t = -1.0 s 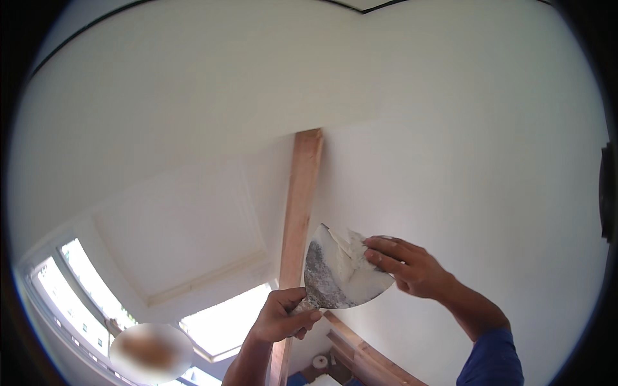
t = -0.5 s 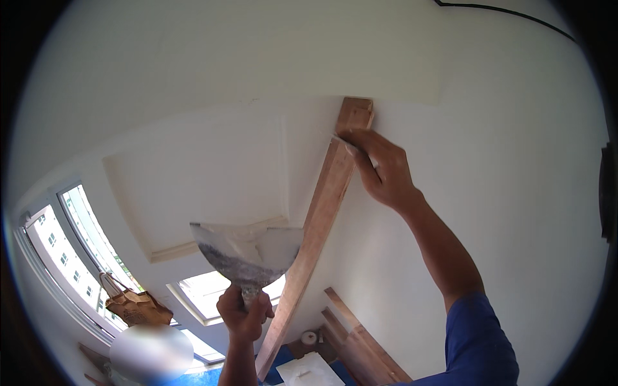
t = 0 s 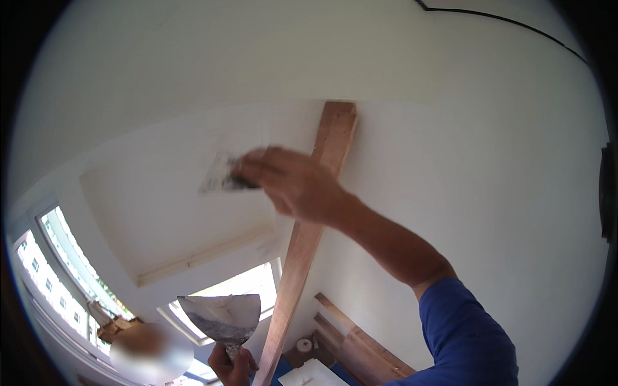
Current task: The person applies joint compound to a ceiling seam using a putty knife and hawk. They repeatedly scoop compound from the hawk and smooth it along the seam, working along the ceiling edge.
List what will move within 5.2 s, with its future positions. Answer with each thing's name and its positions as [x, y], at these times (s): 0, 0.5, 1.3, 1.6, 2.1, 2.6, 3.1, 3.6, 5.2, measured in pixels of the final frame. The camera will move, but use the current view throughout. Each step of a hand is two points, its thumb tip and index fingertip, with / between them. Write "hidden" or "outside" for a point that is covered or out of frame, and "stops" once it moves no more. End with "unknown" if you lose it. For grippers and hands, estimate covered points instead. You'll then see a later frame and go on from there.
wide putty knife with handle: [222, 321] [301, 291] [135, 280] [119, 339] [120, 294] [124, 267] [128, 246] [131, 220] hidden
small flat metal scraper: [227, 174] [369, 294] [400, 252] [376, 265] [404, 183] [411, 142] [415, 126] [433, 120] [601, 181]
left hand: [242, 350]/[242, 344] [295, 322]/[295, 311] [150, 303]/[145, 290] [139, 353]/[133, 338] [140, 318]/[135, 302] [144, 298]/[138, 278] [146, 283]/[141, 263] [147, 260]/[143, 243] unknown
right hand: [264, 183]/[242, 169] [380, 302]/[371, 288] [405, 258]/[401, 256] [389, 274]/[387, 261] [417, 181]/[411, 185] [424, 143]/[420, 141] [430, 130]/[424, 129] [448, 124]/[441, 126] unknown

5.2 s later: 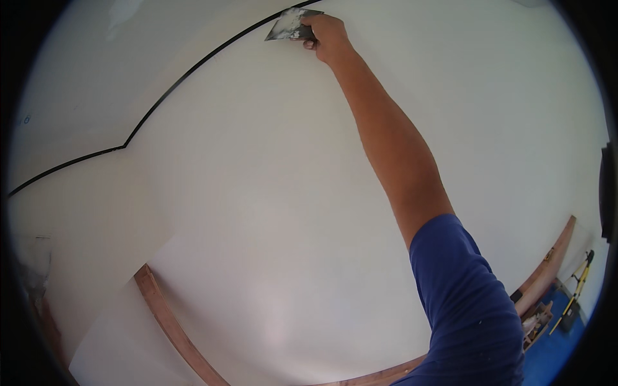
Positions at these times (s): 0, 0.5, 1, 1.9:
wide putty knife with handle: hidden hidden [110, 323] outside
small flat metal scraper: [293, 25] [348, 10] [369, 67] [320, 379]
right hand: [303, 20]/[302, 21] [359, 3]/[357, 6] [381, 62]/[376, 67] [310, 372]/[307, 371]

